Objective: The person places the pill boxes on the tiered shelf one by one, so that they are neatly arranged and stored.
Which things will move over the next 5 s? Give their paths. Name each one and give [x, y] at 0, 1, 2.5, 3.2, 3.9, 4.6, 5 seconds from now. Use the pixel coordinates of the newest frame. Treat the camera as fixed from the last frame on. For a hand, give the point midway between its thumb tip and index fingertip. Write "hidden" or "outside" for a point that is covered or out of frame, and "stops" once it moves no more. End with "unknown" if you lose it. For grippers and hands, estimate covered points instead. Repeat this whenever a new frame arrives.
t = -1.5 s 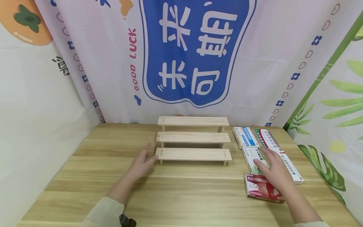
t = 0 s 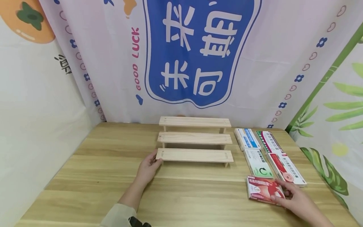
red pill box: [265, 190] [265, 190] [199, 125] [184, 122] [179, 118] stops
right hand: [267, 186] [268, 190] [202, 127] [185, 123] [183, 119] [181, 118] [185, 119]

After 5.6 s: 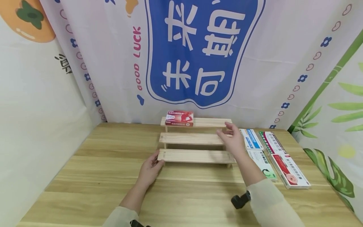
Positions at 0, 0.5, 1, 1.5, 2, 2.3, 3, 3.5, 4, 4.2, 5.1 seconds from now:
white and red pill box: [289, 170] [289, 170] [289, 170] [289, 170] [290, 170] [289, 170] [291, 167] [285, 154] [267, 138] [257, 134] [224, 124]
right hand: [216, 127] [247, 139] [271, 154] [287, 167] [290, 174] [290, 176] [293, 174] [289, 162] [270, 146] [260, 140] [228, 130]

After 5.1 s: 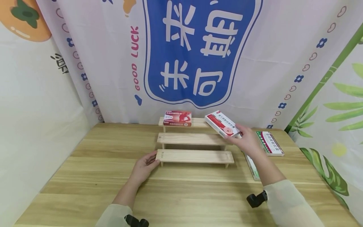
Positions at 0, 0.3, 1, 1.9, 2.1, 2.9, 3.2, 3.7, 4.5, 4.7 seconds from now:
white and red pill box: [222, 124] [217, 124] [213, 122] [211, 120] stops
right hand: [226, 130] [220, 130] [221, 127] [220, 122] [220, 121] [219, 120] [223, 121] [238, 130] [254, 152] [256, 155]

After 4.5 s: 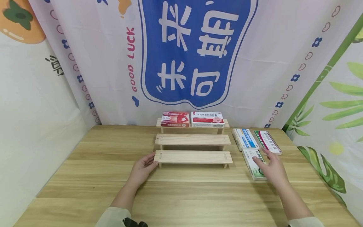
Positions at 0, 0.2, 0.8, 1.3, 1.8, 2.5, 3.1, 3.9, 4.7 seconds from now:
white and green pill box: [255, 164] [255, 164] [257, 163] [256, 163] [257, 163] [254, 152] [235, 143] [199, 144] [178, 145]
right hand: [252, 151] [254, 155] [253, 165] [252, 169] [253, 168] [251, 158] [233, 149] [200, 150] [180, 151]

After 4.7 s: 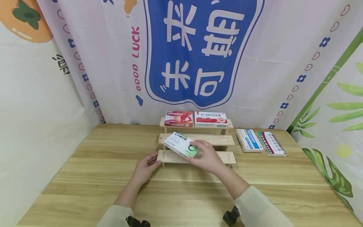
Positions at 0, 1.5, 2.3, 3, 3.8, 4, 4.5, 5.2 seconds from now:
white and green pill box: [181, 145] [178, 139] [181, 137] stops
right hand: [183, 150] [185, 143] [188, 139] [189, 138] [213, 139] [224, 139] [253, 140] [270, 147]

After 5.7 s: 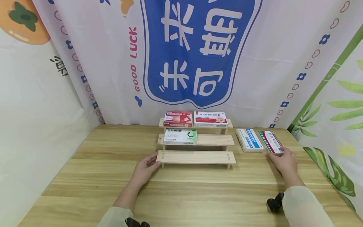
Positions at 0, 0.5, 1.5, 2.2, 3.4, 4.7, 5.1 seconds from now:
white pill box with magenta and green stripes: [272, 143] [273, 143] [270, 136] [253, 136] [219, 146] [216, 140] [215, 139]
right hand: [271, 149] [272, 150] [273, 145] [259, 148] [228, 152] [226, 143] [226, 142]

